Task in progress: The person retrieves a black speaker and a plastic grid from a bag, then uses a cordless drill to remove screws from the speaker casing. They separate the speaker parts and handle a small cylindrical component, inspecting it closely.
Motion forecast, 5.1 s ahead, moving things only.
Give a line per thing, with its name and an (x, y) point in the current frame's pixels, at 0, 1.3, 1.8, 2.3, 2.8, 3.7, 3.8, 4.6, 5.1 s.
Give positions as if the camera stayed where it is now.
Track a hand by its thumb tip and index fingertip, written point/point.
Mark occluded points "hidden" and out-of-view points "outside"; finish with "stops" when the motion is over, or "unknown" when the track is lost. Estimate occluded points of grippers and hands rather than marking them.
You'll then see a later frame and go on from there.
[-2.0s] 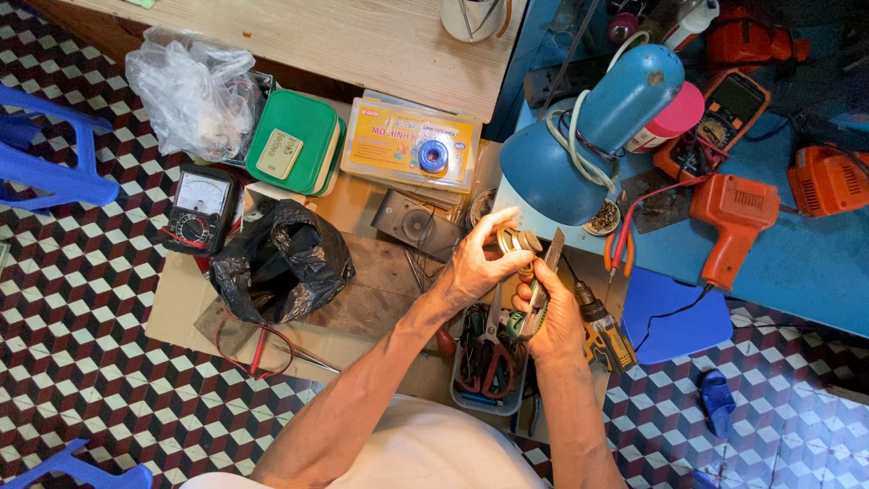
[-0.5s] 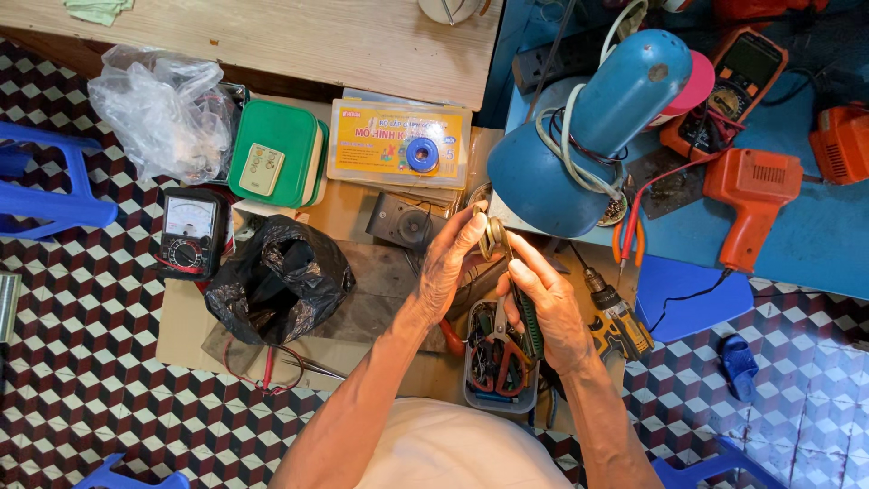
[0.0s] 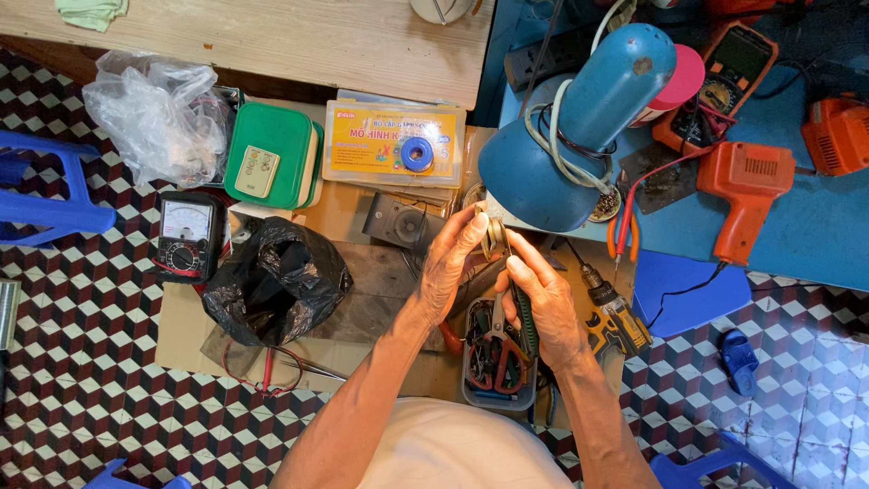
left hand: (477, 220)/(488, 206) (472, 224)/(488, 205) (475, 235)/(483, 210) (484, 247)/(478, 207) (481, 250)/(482, 207) (491, 238)/(501, 202) stops
right hand: (513, 262)/(505, 232) (509, 266)/(502, 235) (504, 268)/(501, 240) (515, 268)/(505, 240) (524, 268)/(504, 240) (524, 272)/(516, 238) (522, 274)/(517, 238) (536, 265)/(515, 236) (524, 271)/(513, 237)

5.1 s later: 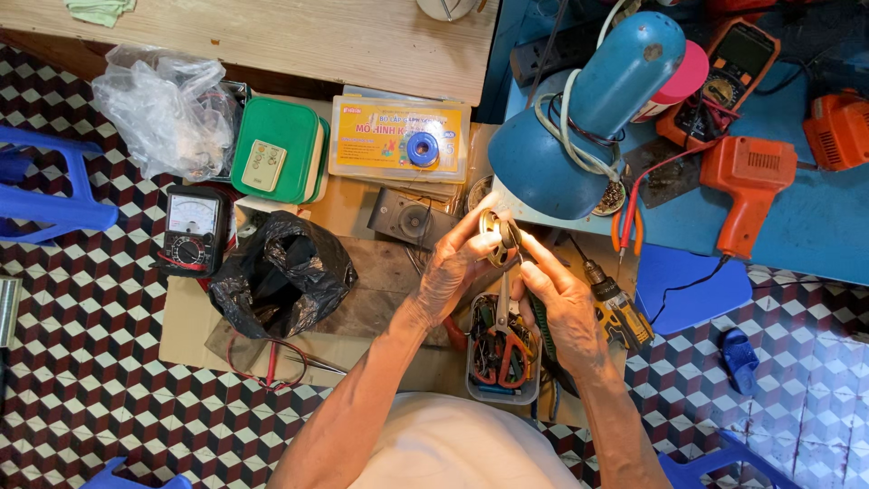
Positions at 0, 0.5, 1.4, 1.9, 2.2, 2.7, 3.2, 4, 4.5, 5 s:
small round metal speaker driver: (498, 238) (499, 239) (492, 231) (481, 215) (479, 215) (482, 218) (488, 219) (484, 226) (469, 248) (472, 261)
green-handled knife: (534, 299) (534, 298) (552, 282) (568, 247) (563, 249) hidden hidden (570, 251) (641, 272) (833, 191)
left hand: (491, 236)/(495, 196) (496, 244)/(494, 196) (476, 224)/(505, 201) (463, 209)/(486, 193) (464, 207)/(484, 192) (466, 210)/(487, 196) (497, 227)/(493, 193) (490, 235)/(481, 188) (463, 250)/(469, 216) (463, 248)/(473, 230)
right hand: (529, 267)/(518, 234) (528, 268)/(520, 235) (563, 248)/(537, 228) (568, 194)/(551, 231) (564, 209)/(546, 234) (560, 210)/(571, 196) (551, 223)/(553, 209) (571, 211)/(559, 214) (651, 222)/(639, 220) (809, 195)/(844, 181)

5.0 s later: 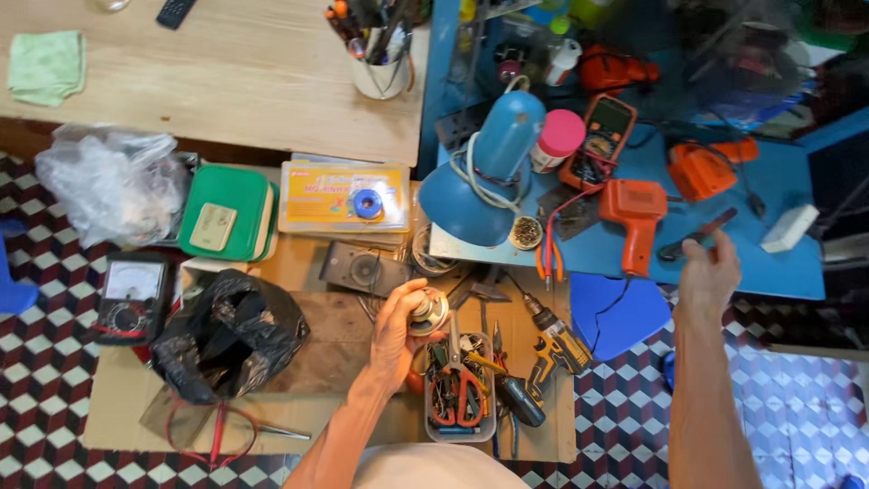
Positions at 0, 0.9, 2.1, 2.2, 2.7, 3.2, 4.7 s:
small round metal speaker driver: (425, 310) (450, 270) (456, 270) (456, 271) (457, 267) (460, 271) (467, 273)
green-handled knife: (698, 235) (679, 248) stops
left hand: (416, 297)/(424, 281) (462, 285)/(453, 252) (464, 285)/(462, 253) (465, 287)/(464, 255) (463, 283)/(463, 250) (463, 286)/(468, 253) (469, 286)/(474, 253)
right hand: (686, 240)/(708, 229) (473, 278)/(463, 263) (472, 273)/(469, 263) (472, 272)/(468, 260) (474, 270)/(469, 260) (469, 277)/(468, 259) (474, 281)/(472, 266)

